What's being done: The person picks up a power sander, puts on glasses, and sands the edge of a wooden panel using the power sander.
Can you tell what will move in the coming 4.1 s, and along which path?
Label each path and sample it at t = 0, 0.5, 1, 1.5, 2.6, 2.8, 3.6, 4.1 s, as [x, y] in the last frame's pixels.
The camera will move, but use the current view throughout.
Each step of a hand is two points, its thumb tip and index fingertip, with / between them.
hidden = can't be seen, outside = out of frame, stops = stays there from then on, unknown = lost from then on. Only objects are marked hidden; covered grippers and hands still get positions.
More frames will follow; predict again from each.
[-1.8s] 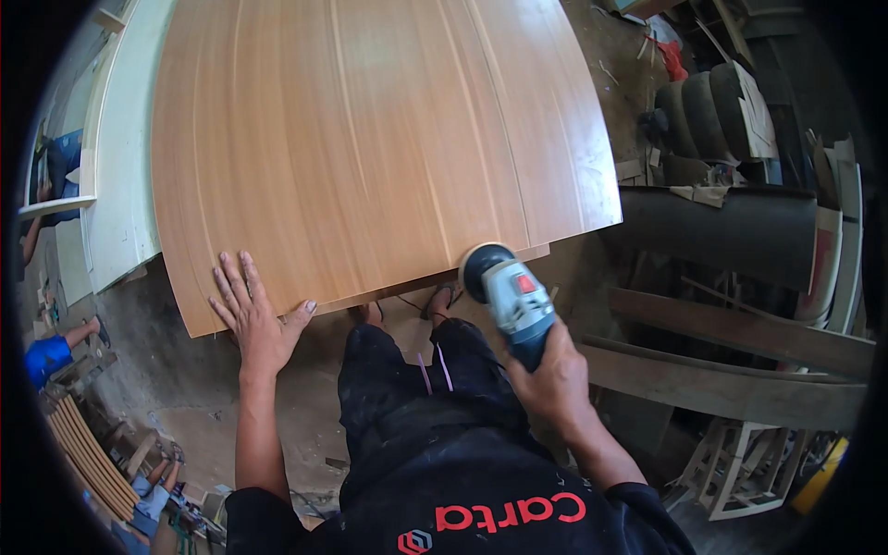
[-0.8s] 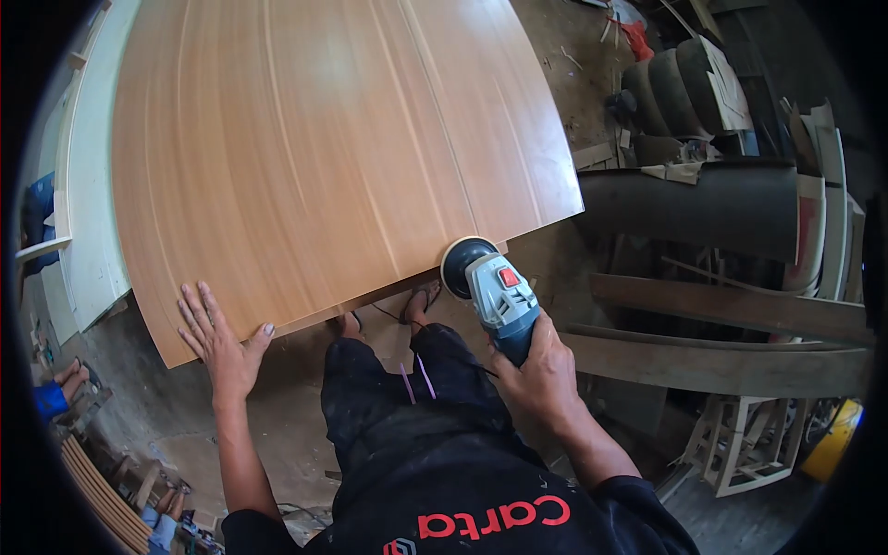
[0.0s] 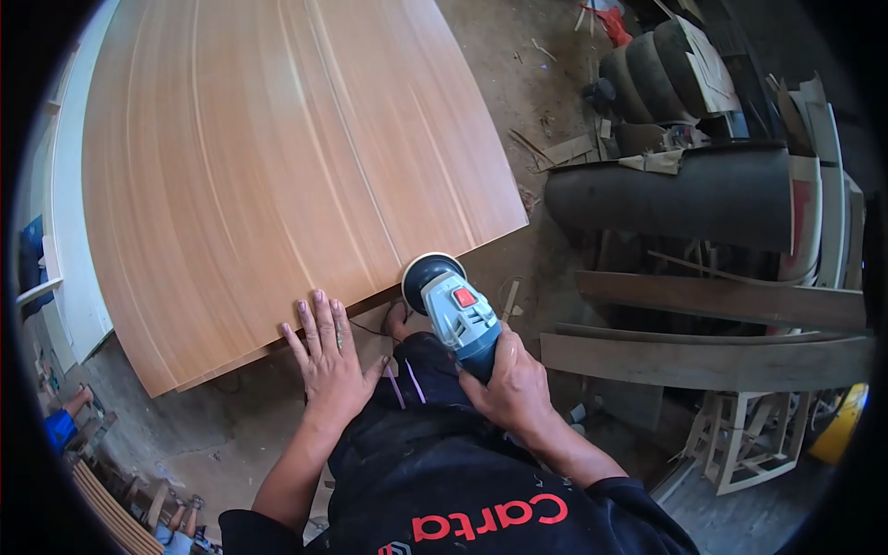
grey and blue power sander: [457, 312] [547, 267] [493, 294] [329, 367] [593, 246] stops
right hand: [468, 370]/[497, 323] [538, 326]/[569, 290] [497, 352]/[525, 308] [364, 418]/[373, 371] [593, 300]/[607, 266] [599, 298]/[609, 262] [603, 295]/[609, 260] [598, 298]/[612, 268]

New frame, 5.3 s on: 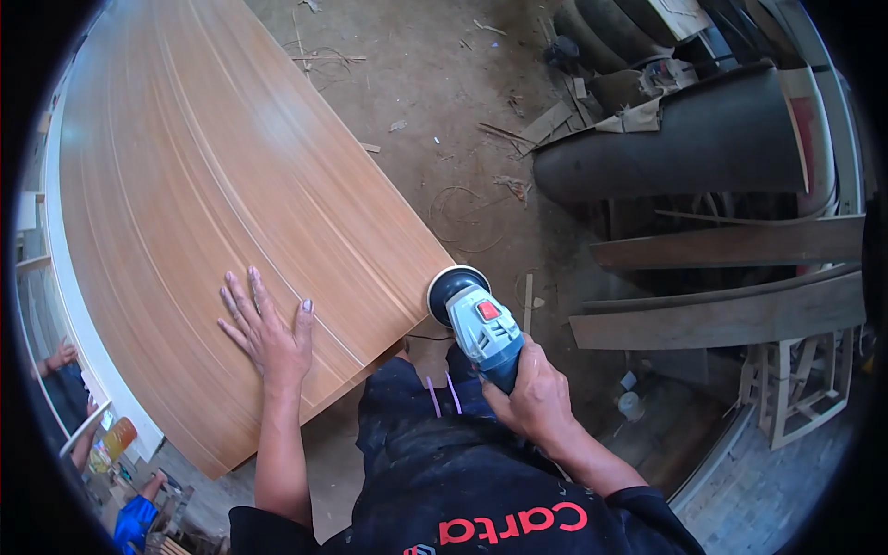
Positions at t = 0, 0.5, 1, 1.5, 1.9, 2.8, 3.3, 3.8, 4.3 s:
grey and blue power sander: [481, 325] [484, 322] [487, 327] [435, 375] [505, 321] [574, 284] [561, 282] [521, 301] [446, 349]
right hand: [493, 384]/[520, 338] [488, 386]/[517, 340] [488, 385]/[518, 341] [467, 414]/[483, 365] [515, 377]/[541, 331] [573, 342]/[596, 306] [571, 338]/[589, 297] [538, 356]/[554, 307] [485, 390]/[485, 343]

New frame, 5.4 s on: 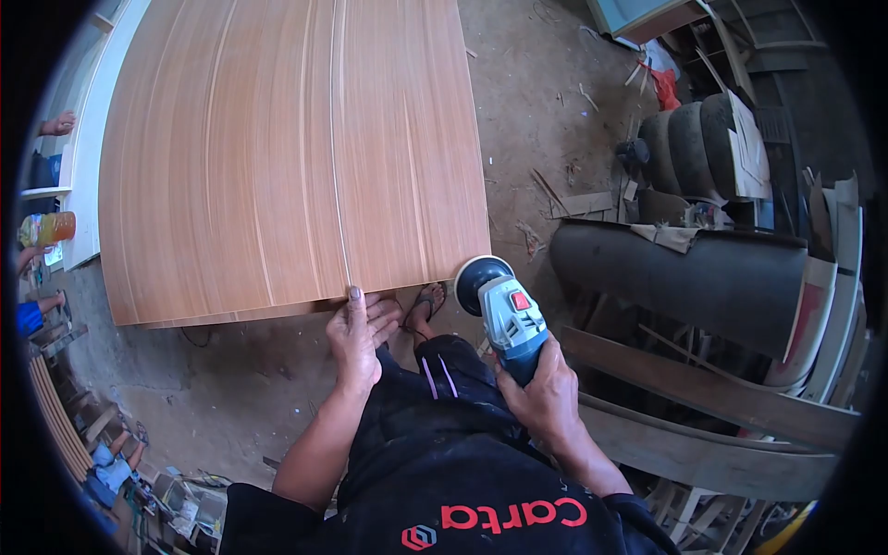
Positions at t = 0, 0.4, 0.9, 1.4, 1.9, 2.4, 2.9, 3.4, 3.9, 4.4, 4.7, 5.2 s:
grey and blue power sander: [509, 315] [524, 316] [517, 321] [509, 323] [498, 320] [375, 338] [376, 341] [503, 326] [609, 288] [639, 289] [637, 291] [628, 286]
left hand: [353, 290]/[378, 298] [352, 289]/[377, 298] [353, 289]/[374, 298] [355, 289]/[372, 299] [356, 291]/[366, 303] [274, 302]/[291, 310] [262, 301]/[281, 309] [265, 301]/[290, 309] [434, 281]/[445, 281] [475, 273]/[459, 265] [464, 272]/[443, 278] [468, 283]/[426, 281]
right hand: [505, 369]/[539, 333] [512, 371]/[547, 337] [508, 378]/[543, 340] [500, 379]/[537, 342] [492, 377]/[528, 340] [392, 398]/[419, 352] [387, 401]/[418, 357] [489, 383]/[529, 353] [592, 336]/[610, 318] [634, 326]/[639, 308] [635, 328]/[639, 308] [627, 324]/[632, 301]

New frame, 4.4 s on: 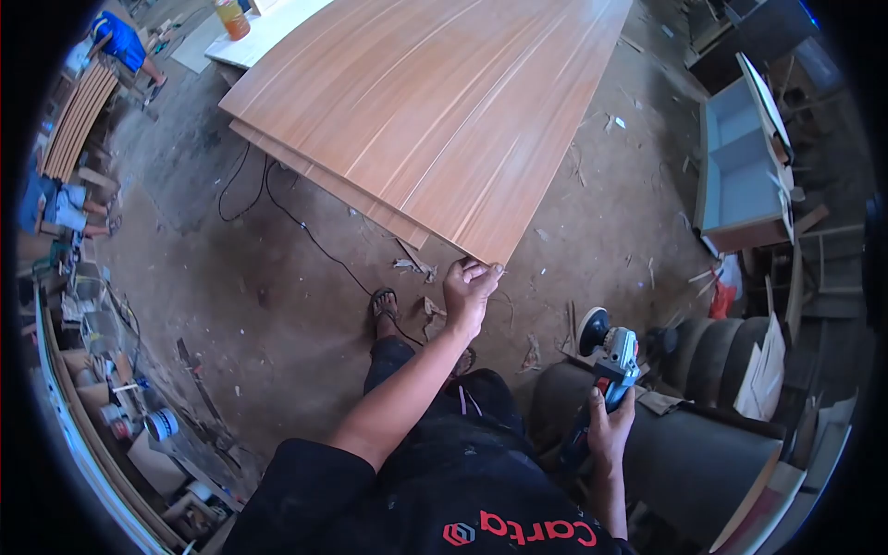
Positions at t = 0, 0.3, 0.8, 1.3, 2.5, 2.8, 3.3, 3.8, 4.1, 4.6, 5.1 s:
grey and blue power sander: [615, 364] [613, 358] [607, 345] hidden [615, 311] [618, 308] [626, 272] [633, 210] [638, 198] [631, 200] [577, 227]
left hand: [496, 268]/[486, 262] [487, 265]/[469, 262] [486, 271]/[458, 250] [454, 275]/[425, 219] [445, 236]/[443, 248] [493, 262]/[481, 260] [498, 272]/[479, 256] [476, 261]/[478, 264] [452, 246]/[457, 257] [471, 255]/[467, 255] [468, 275]/[475, 263]
right hand: [595, 394]/[606, 386] [596, 391]/[607, 382] [592, 378]/[604, 368] unknown

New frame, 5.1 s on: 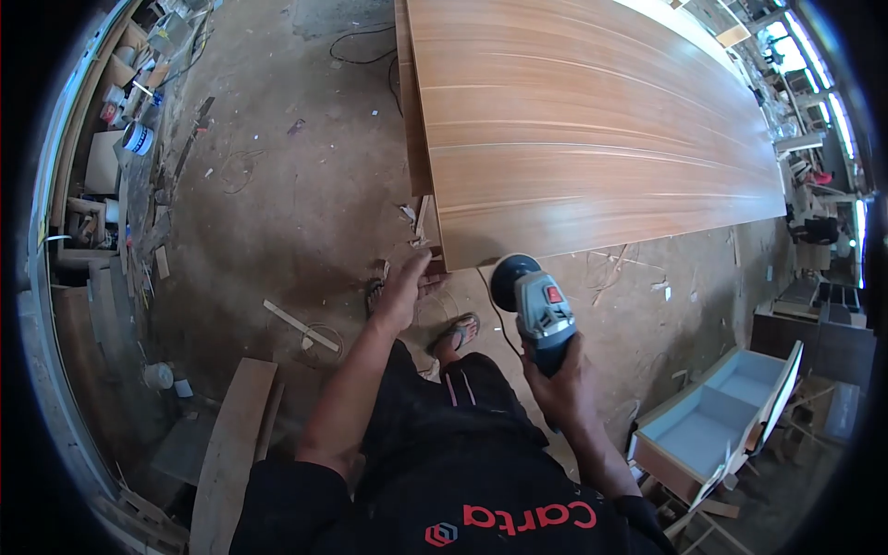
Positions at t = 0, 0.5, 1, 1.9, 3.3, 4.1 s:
grey and blue power sander: [541, 309] [495, 308] [494, 307] [579, 297] [506, 310] [619, 285]
left hand: [424, 252]/[441, 252] [398, 238]/[444, 261] [394, 235]/[445, 262] [390, 235]/[441, 261] [405, 239]/[441, 263] [444, 278]/[434, 263]
right hand: [529, 362]/[561, 335] [487, 360]/[522, 329] [482, 364]/[519, 336] [566, 341]/[596, 327] [502, 365]/[540, 331] [612, 326]/[637, 312]

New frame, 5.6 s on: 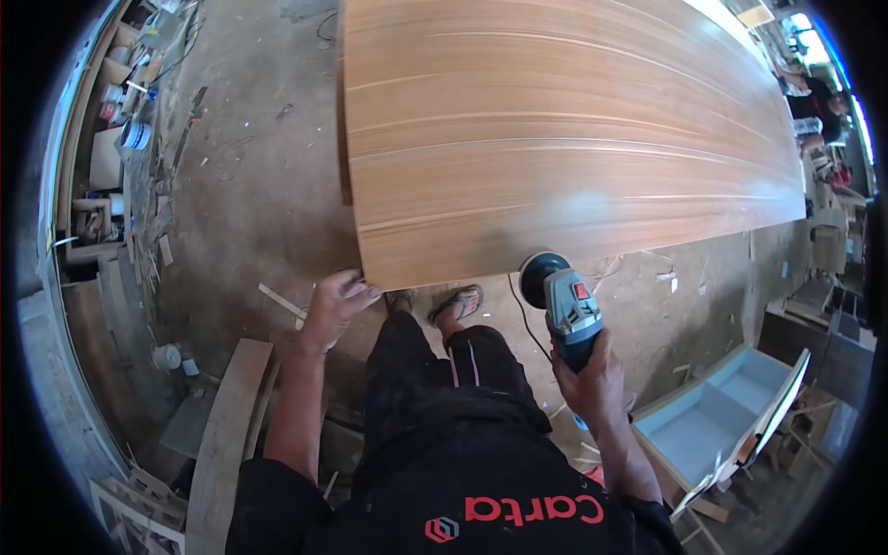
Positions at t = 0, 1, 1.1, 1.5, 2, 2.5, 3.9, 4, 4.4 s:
grey and blue power sander: [570, 305] [414, 322] [409, 323] [463, 328] [530, 321] [581, 311] [601, 298] [578, 304] [498, 319]
left hand: [373, 292]/[375, 277] [330, 252]/[383, 273] [329, 251]/[383, 272] [325, 250]/[379, 276] [318, 259]/[367, 280] [319, 262]/[359, 283] [475, 279]/[467, 271] [464, 280]/[457, 273] [380, 291]/[378, 280]
right hand: [559, 357]/[590, 327] [415, 382]/[448, 348] [412, 381]/[445, 347] [456, 385]/[493, 355] [519, 374]/[555, 347] [568, 362]/[602, 339] [597, 350]/[623, 319] [579, 357]/[606, 321] [502, 377]/[530, 332]

